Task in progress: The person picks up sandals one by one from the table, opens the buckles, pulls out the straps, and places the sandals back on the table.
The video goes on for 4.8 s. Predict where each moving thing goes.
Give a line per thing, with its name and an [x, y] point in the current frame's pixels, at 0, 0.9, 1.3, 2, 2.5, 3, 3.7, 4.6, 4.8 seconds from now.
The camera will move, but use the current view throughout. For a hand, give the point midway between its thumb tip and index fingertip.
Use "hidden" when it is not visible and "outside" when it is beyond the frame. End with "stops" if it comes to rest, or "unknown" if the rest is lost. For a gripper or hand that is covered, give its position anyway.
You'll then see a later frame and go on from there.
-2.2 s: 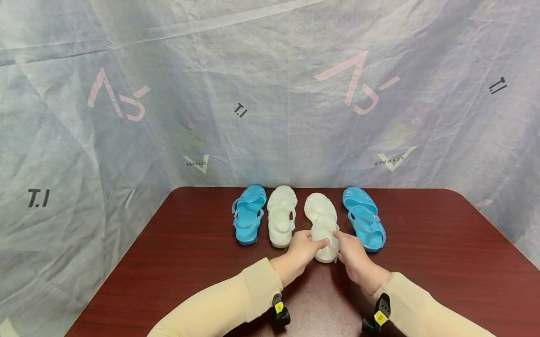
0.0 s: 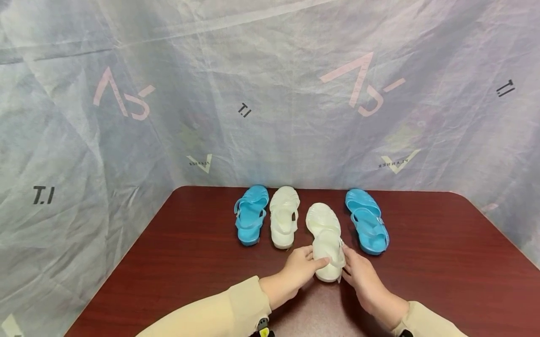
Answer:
left hand: [326, 254] [335, 227] [345, 235] [345, 246] [343, 247] stops
right hand: [344, 247] [344, 255] [344, 256] [342, 260] [342, 260] [342, 257] [342, 257] [344, 253] [342, 258]

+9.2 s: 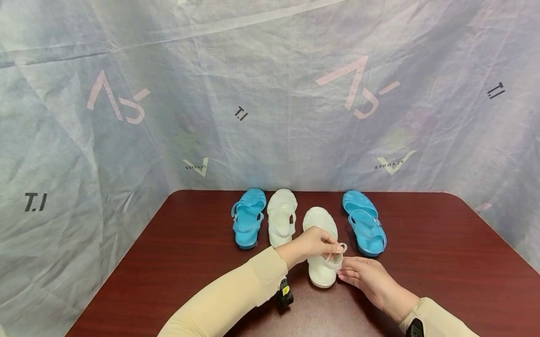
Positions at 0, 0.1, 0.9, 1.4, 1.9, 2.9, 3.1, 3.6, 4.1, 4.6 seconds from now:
right hand: [340, 262] [341, 261] [341, 259] [340, 258] [345, 248] [345, 249] [344, 250] [346, 242] [344, 236] [348, 235]

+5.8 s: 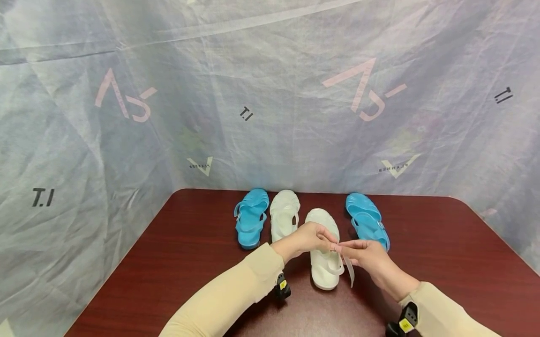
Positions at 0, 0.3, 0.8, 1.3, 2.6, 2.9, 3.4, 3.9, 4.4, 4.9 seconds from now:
left hand: [336, 248] [336, 248] [335, 246] [332, 244] [333, 245] [327, 243] [333, 249] [339, 244] [338, 243] [331, 239]

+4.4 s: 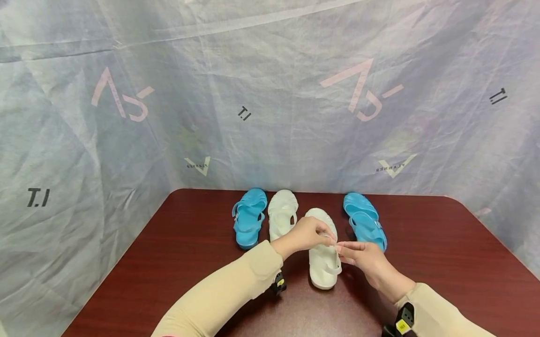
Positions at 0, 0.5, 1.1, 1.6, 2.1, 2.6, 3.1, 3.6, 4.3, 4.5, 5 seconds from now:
left hand: [336, 243] [329, 238] [318, 229] [312, 224] [311, 242] [312, 255] [315, 260] [315, 259] [316, 253] [317, 252] [317, 249]
right hand: [337, 247] [338, 247] [339, 247] [339, 247] [336, 254] [336, 261] [335, 264] [335, 263] [335, 258] stops

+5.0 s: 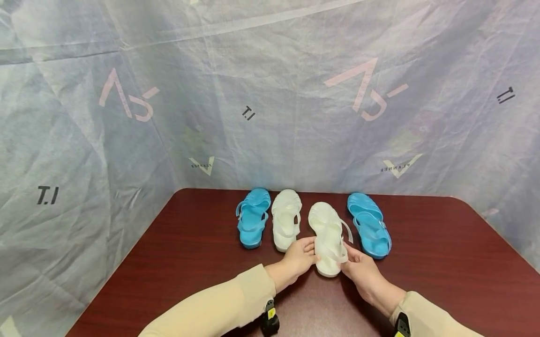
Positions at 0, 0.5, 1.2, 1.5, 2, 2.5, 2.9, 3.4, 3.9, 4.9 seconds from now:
white sandal: [328, 240] [327, 237] [327, 236] [327, 236] [326, 234] [325, 231] [325, 230] [324, 228] [323, 226] [322, 223]
left hand: [321, 249] [321, 246] [322, 246] [321, 246] [320, 243] [318, 239] [318, 237] [316, 235] [315, 232] [313, 228]
right hand: [340, 255] [340, 251] [340, 252] [340, 251] [339, 249] [338, 245] [337, 244] [337, 241] [335, 238] [334, 234]

